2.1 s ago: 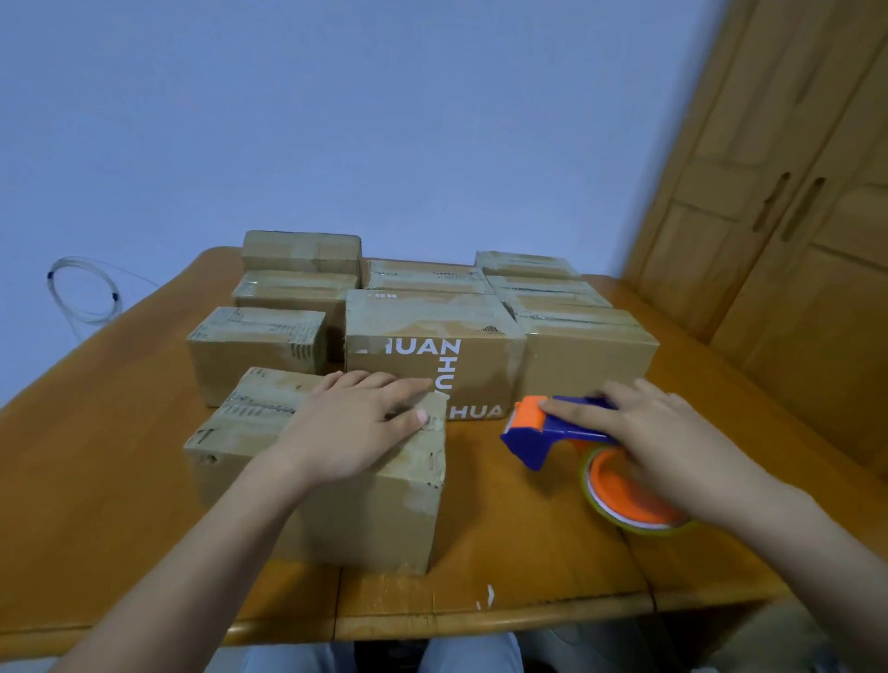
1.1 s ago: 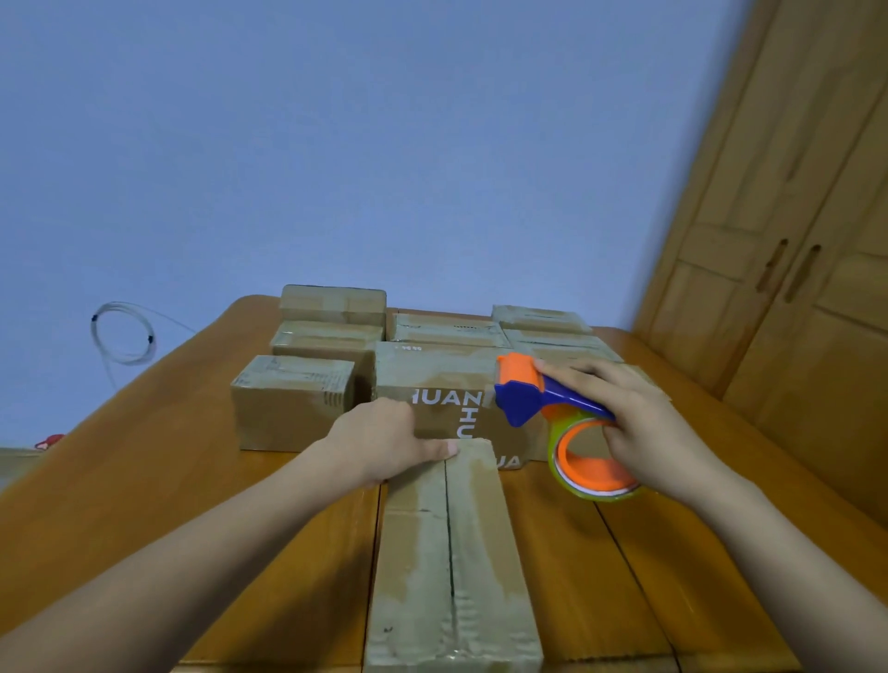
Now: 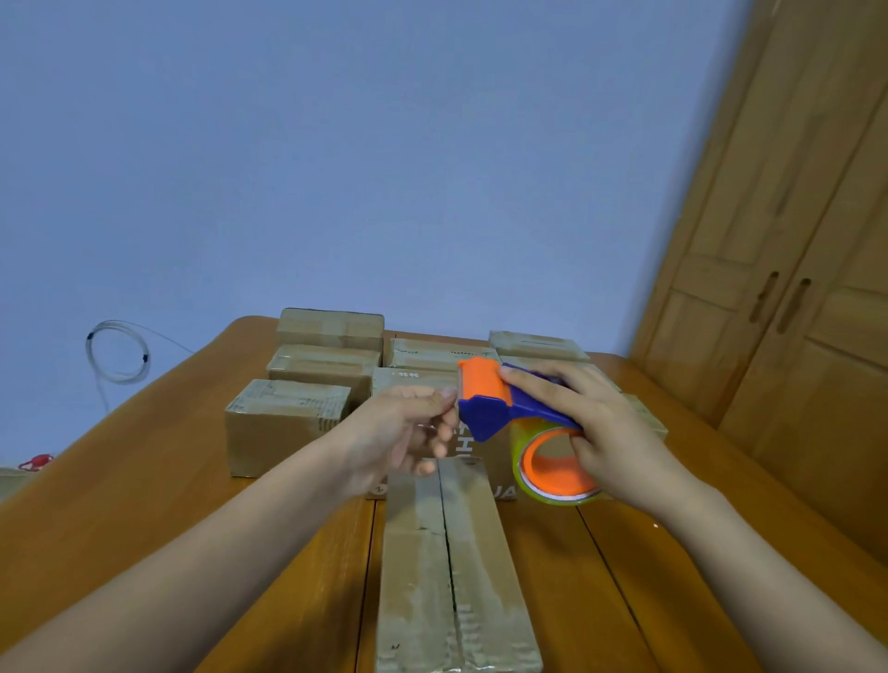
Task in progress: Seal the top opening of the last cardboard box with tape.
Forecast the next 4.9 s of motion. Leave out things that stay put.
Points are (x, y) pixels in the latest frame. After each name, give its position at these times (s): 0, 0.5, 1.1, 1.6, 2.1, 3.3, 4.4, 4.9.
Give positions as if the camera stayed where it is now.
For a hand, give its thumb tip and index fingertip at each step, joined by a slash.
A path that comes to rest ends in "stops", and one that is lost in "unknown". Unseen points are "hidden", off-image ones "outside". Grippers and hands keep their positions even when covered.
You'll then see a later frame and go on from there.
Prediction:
cardboard box marked 4-3: (454, 569) (454, 569) (454, 569) (454, 569) (454, 569) (398, 569) (345, 578) (343, 576)
blue and orange tape dispenser: (534, 427) (548, 411) (590, 446) (582, 450) (561, 488) (533, 531) (498, 571) (515, 589)
left hand: (461, 394)/(455, 425) (400, 368)/(396, 392) (379, 422)/(352, 464) (364, 428)/(351, 466) (362, 459)/(354, 498) (387, 439)/(395, 475) (450, 496)/(439, 438) (446, 493)/(435, 436)
right hand: (563, 423)/(503, 357) (578, 412)/(513, 365) (609, 453)/(557, 399) (599, 451)/(547, 405) (577, 489)/(526, 449) (563, 561)/(520, 470) outside/(494, 538) outside/(502, 551)

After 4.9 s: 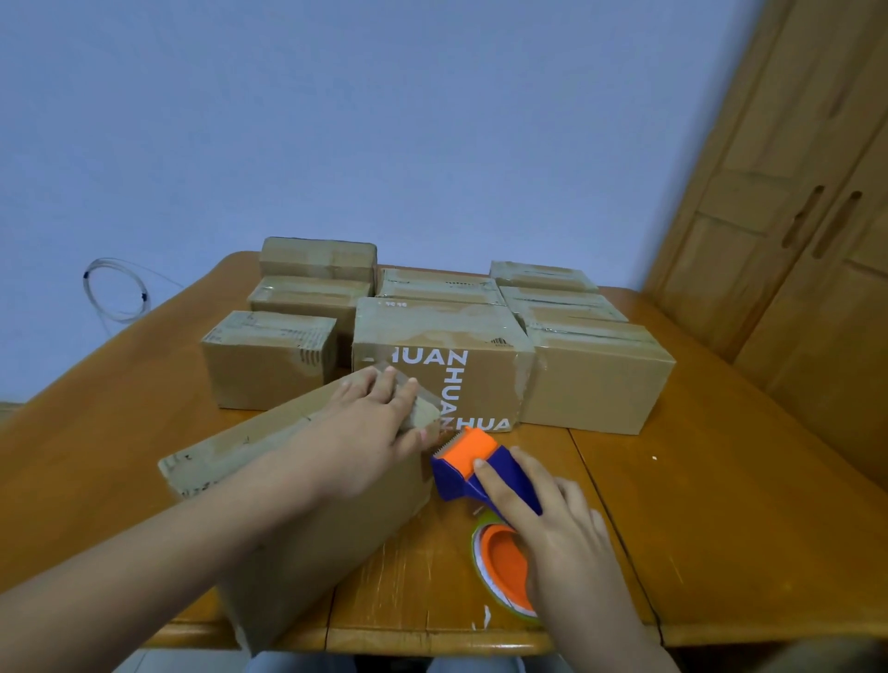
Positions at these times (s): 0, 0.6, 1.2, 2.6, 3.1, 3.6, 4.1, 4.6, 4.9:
cardboard box marked 4-3: (302, 502) (302, 505) (304, 500) (302, 500) (298, 481) (298, 458) stops
blue and orange tape dispenser: (497, 516) (502, 512) (531, 553) (505, 520) (554, 505) (558, 499) stops
left hand: (425, 421)/(417, 365) (424, 422)/(416, 366) (423, 425)/(419, 372) (432, 440)/(404, 341) (421, 490)/(438, 362) (396, 407)/(412, 351) (392, 410)/(403, 369) stops
right hand: (499, 628)/(486, 479) (529, 636)/(492, 480) outside/(511, 516) (495, 477)/(456, 470) (567, 501)/(525, 441) (476, 465)/(442, 400) (422, 503)/(408, 424) (418, 419)/(428, 386) (419, 413)/(417, 405)

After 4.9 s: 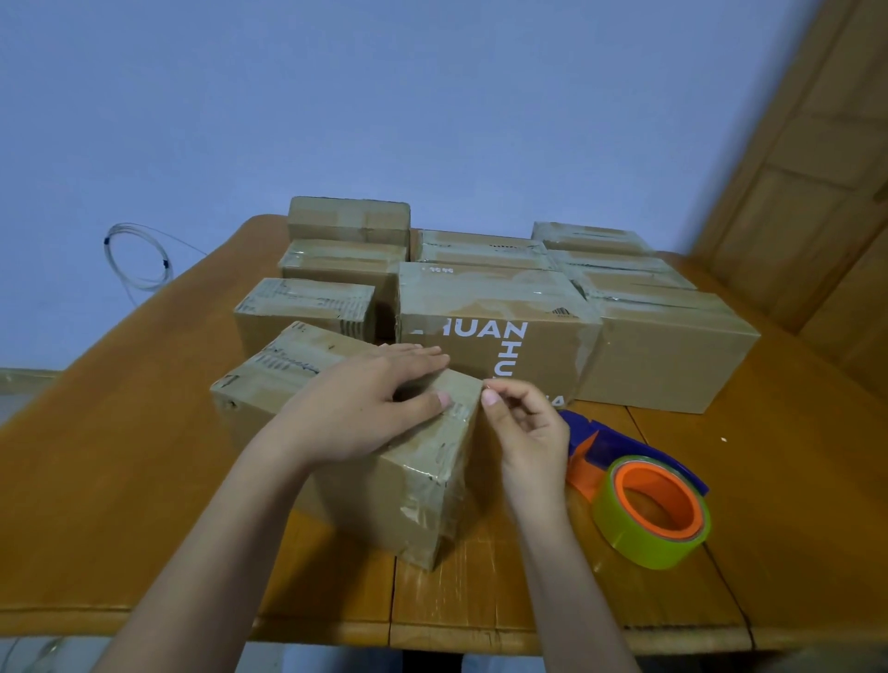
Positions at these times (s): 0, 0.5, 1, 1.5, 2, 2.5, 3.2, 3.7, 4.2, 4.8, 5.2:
cardboard box marked 4-3: (350, 441) (353, 440) (353, 443) (349, 444) (347, 441) (347, 444) (379, 471) (384, 478) (421, 504) (414, 497) (420, 472)
blue and orange tape dispenser: (634, 487) (634, 487) (634, 487) (634, 487) (634, 487) (634, 487) (634, 487) (634, 487) (634, 487) (627, 470) (620, 351)
left hand: (460, 391)/(460, 344) (444, 375)/(458, 340) (441, 375)/(455, 342) (440, 375)/(453, 340) (447, 382)/(455, 350) (446, 381)/(454, 352) (458, 425)/(487, 399) (421, 384)/(425, 360) (482, 444)/(494, 394) (471, 415)/(468, 422) (508, 238)/(525, 352)
right hand: (481, 393)/(481, 385) (482, 423)/(480, 382) (473, 475)/(466, 431) (443, 481)/(446, 480) (435, 473)/(469, 459) (424, 513)/(438, 395) (419, 518)/(452, 462) (390, 518)/(407, 478) (568, 425)/(582, 352) (650, 466)/(619, 434) (709, 349)/(640, 261)

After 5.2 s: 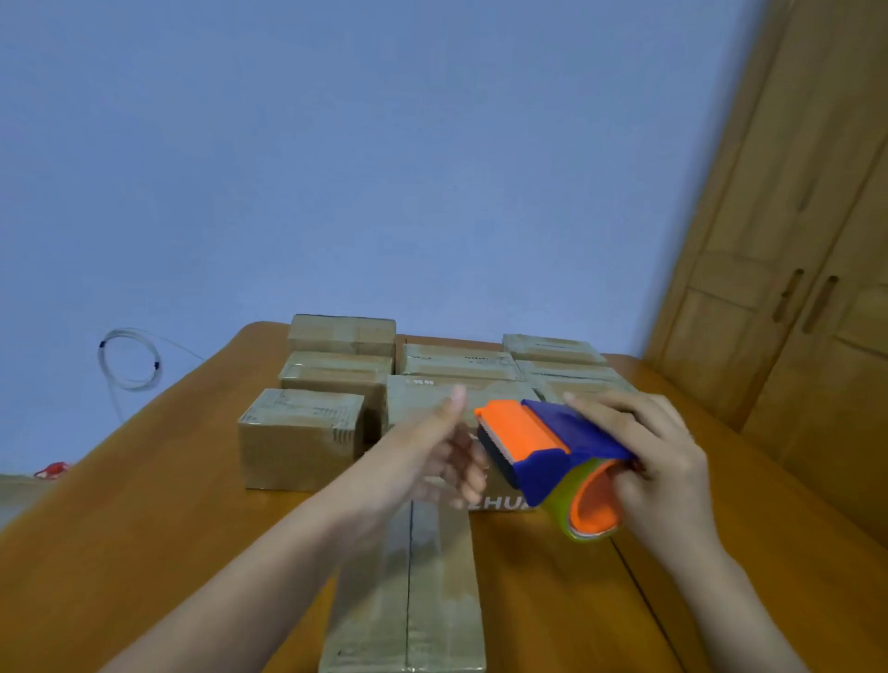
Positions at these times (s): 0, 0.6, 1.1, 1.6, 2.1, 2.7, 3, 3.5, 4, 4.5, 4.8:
cardboard box marked 4-3: (409, 572) (409, 572) (409, 572) (409, 572) (409, 572) (409, 572) (409, 572) (409, 572) (404, 568) (382, 598) (310, 606)
blue and orange tape dispenser: (562, 463) (538, 433) (541, 423) (522, 437) (555, 431) (581, 449) (579, 453) (543, 514) (520, 518) (517, 539) (477, 578)
left hand: (474, 384)/(492, 464) (461, 434)/(473, 448) (451, 382)/(481, 462) (435, 426)/(445, 453) (363, 408)/(367, 426) (347, 425)/(324, 459) (334, 426)/(325, 458) (343, 465)/(345, 502) (356, 479)/(367, 498) (388, 449)/(373, 475) (401, 476)/(366, 455)
right hand: (631, 459)/(573, 391) (593, 401)/(561, 364) (592, 388)/(573, 353) (574, 412)/(531, 370) (593, 428)/(542, 372) (618, 448)/(569, 399) (618, 457)/(568, 403) (576, 550)/(532, 460) (548, 552)/(507, 465) (541, 577)/(518, 487) (497, 652)/(483, 530)

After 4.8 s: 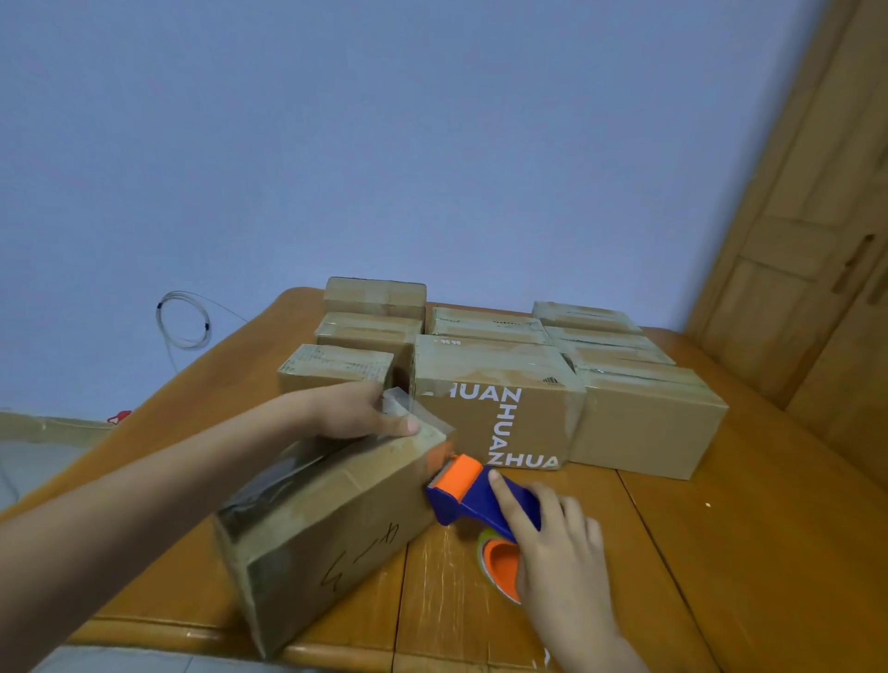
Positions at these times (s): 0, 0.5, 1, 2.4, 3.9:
cardboard box marked 4-3: (337, 520) (314, 525) (318, 521) (349, 478) (353, 464)
blue and orange tape dispenser: (494, 522) (481, 527) (494, 515) (594, 522) (594, 522)
left hand: (424, 423)/(392, 405) (451, 455)/(411, 365) (442, 446)/(411, 360) (455, 524)/(474, 400) (445, 439)/(456, 383)
right hand: (511, 590)/(502, 480) (519, 624)/(471, 497) (503, 482)/(447, 435) (575, 482)/(559, 438) (457, 439)/(453, 437)

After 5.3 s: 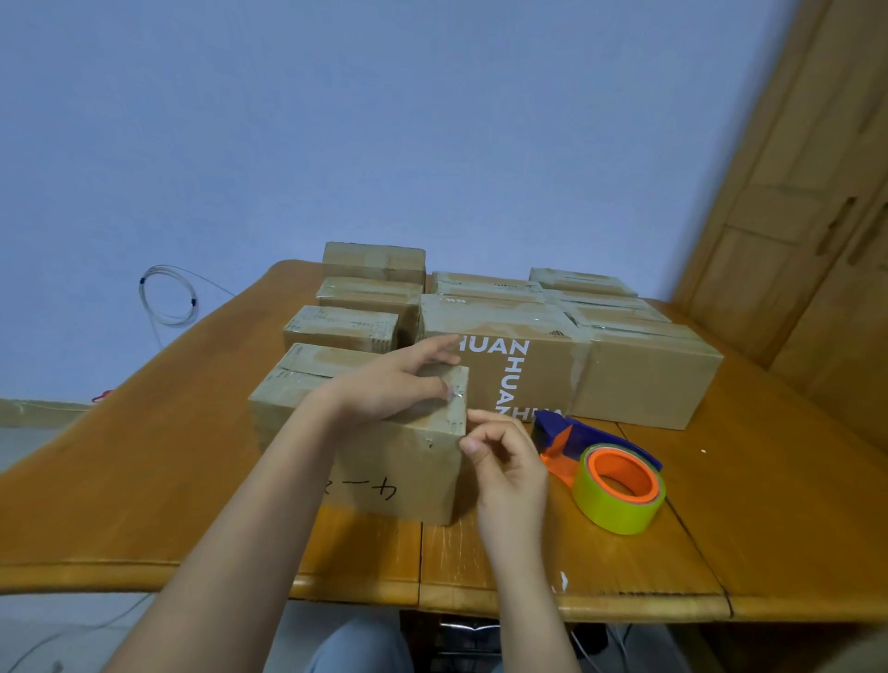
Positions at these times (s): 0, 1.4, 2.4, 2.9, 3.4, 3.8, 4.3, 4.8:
cardboard box marked 4-3: (364, 434) (359, 442) (554, 133) (526, 166) (491, 247) (486, 264) stops
left hand: (450, 389)/(460, 336) (355, 449)/(378, 348) (547, 146)/(558, 51) (521, 176)/(533, 112) (488, 261)/(491, 219) (483, 279)/(481, 248) (479, 279)/(477, 257) (450, 237)/(444, 215)
right hand: (465, 440)/(460, 447) (378, 447)/(389, 351) (573, 143)/(560, 62) (537, 180)/(538, 118) (502, 262)/(496, 217) (492, 286)/(488, 248) (486, 287)/(484, 255) (456, 238)/(458, 222)

